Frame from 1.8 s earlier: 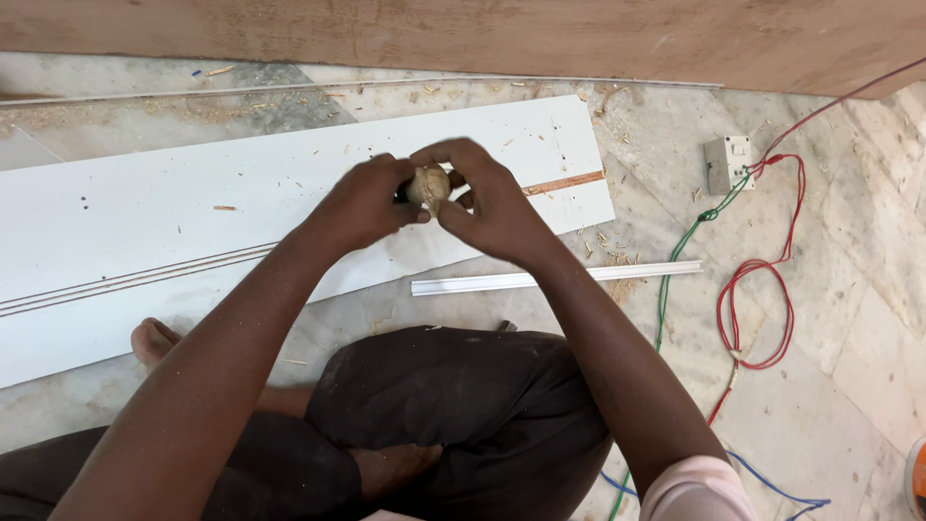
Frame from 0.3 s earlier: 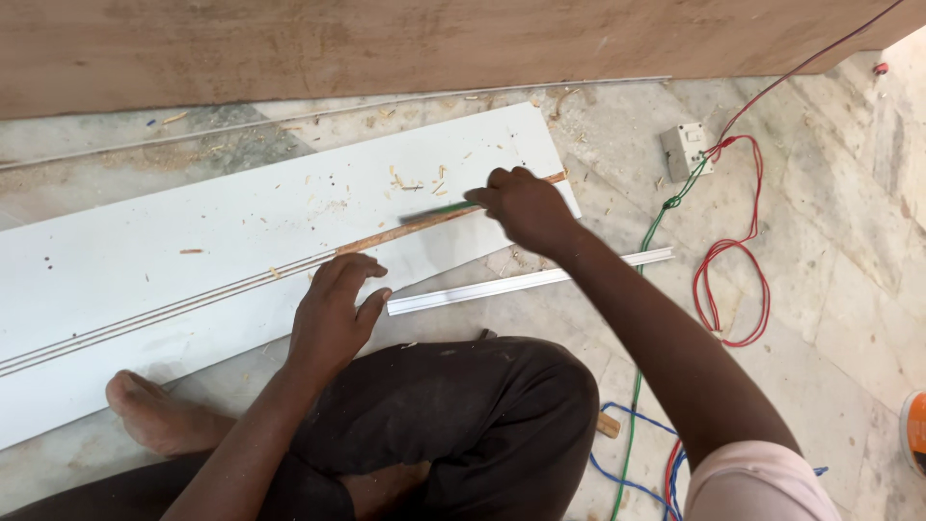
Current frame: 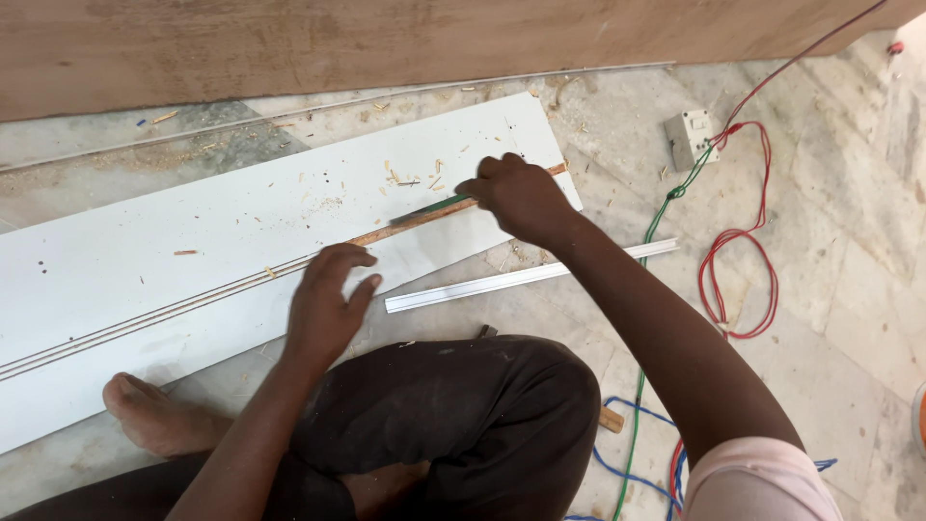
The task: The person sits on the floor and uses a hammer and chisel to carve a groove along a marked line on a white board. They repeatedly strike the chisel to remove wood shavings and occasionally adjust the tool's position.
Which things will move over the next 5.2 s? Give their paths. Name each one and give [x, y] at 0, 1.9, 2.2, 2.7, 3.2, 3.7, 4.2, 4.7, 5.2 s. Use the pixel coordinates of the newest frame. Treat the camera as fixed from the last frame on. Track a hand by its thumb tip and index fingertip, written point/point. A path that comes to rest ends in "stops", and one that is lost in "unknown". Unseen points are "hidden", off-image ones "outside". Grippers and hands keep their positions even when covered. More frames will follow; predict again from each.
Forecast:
green chisel with wooden handle: [454, 200] hidden [203, 263] stops
ball-peen hammer with wooden handle: hidden hidden [604, 193] [186, 196] [155, 184] [137, 206] stops
white aluminium channel strip: [532, 274] [532, 274] [532, 274] [532, 274] [526, 279] [524, 177] [481, 182] [467, 180] [475, 175]
left hand: [373, 281]/[366, 265] [429, 268]/[431, 208] [453, 380]/[447, 267] [146, 284]/[130, 260] [131, 254]/[102, 218] [371, 298]/[349, 246] [338, 250]/[337, 224] [343, 246]/[340, 231] [345, 246]/[338, 243]
right hand: [482, 207]/[462, 193] [786, 518]/[791, 514] [533, 353]/[527, 319] [543, 286]/[533, 273] [545, 285]/[539, 277] [547, 192]/[536, 181] [509, 198]/[498, 188] [502, 191]/[494, 183] [500, 191]/[497, 185]

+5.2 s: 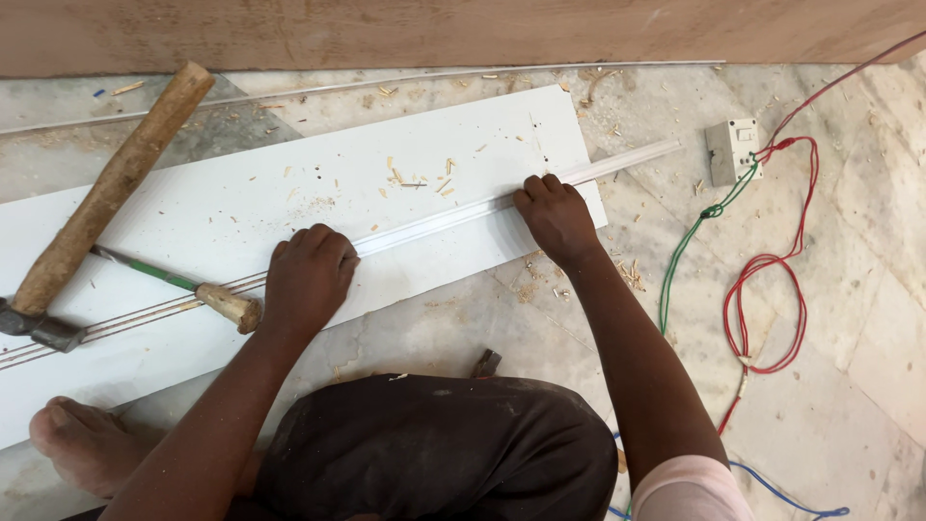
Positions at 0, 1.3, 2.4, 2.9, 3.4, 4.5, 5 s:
white aluminium channel strip: [509, 201] [509, 204] [520, 203] [529, 209] [529, 208] [462, 203] [401, 197]
left hand: [353, 263]/[345, 259] [352, 244]/[360, 235] [378, 264]/[370, 255] [381, 261]/[371, 253] [376, 262]/[372, 248] [439, 295]/[423, 253] [446, 252]/[431, 221]
right hand: [529, 210]/[526, 203] [518, 212]/[511, 195] [522, 210]/[509, 192] [523, 211]/[518, 203] [523, 212]/[521, 205] [498, 209]/[474, 188] [467, 210]/[439, 188]

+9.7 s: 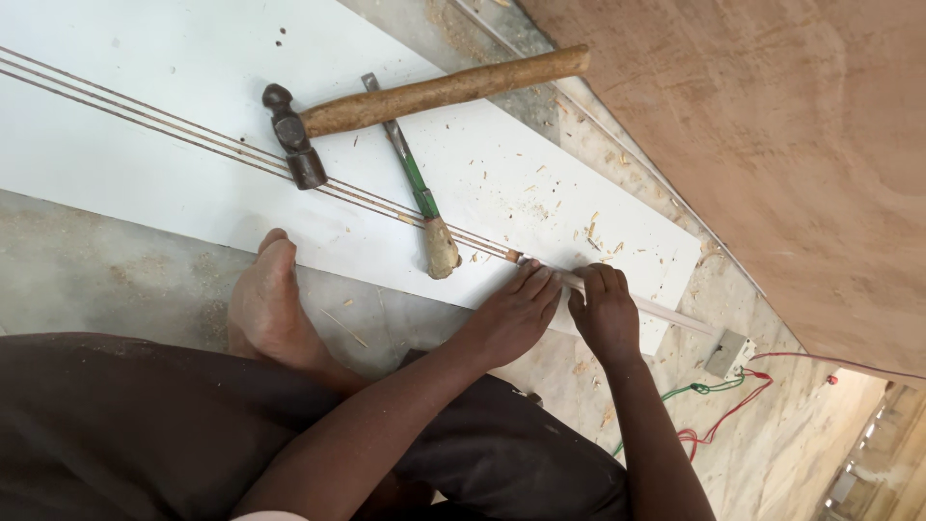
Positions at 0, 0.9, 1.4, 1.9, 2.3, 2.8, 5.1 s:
white aluminium channel strip: [622, 295] [597, 309] [587, 275] [560, 229] [606, 239] [784, 418] [701, 507]
left hand: [541, 314]/[553, 285] [568, 319]/[561, 300] [408, 164]/[409, 96] [222, 136]/[218, 136] [224, 98]/[220, 81] [226, 185]/[217, 163] [584, 314]/[601, 272]
right hand: [579, 295]/[581, 275] [572, 269]/[589, 259] [590, 250]/[616, 223] [584, 283]/[599, 273] [603, 301]/[615, 295] [684, 488]/[693, 487] [684, 518]/[692, 490]

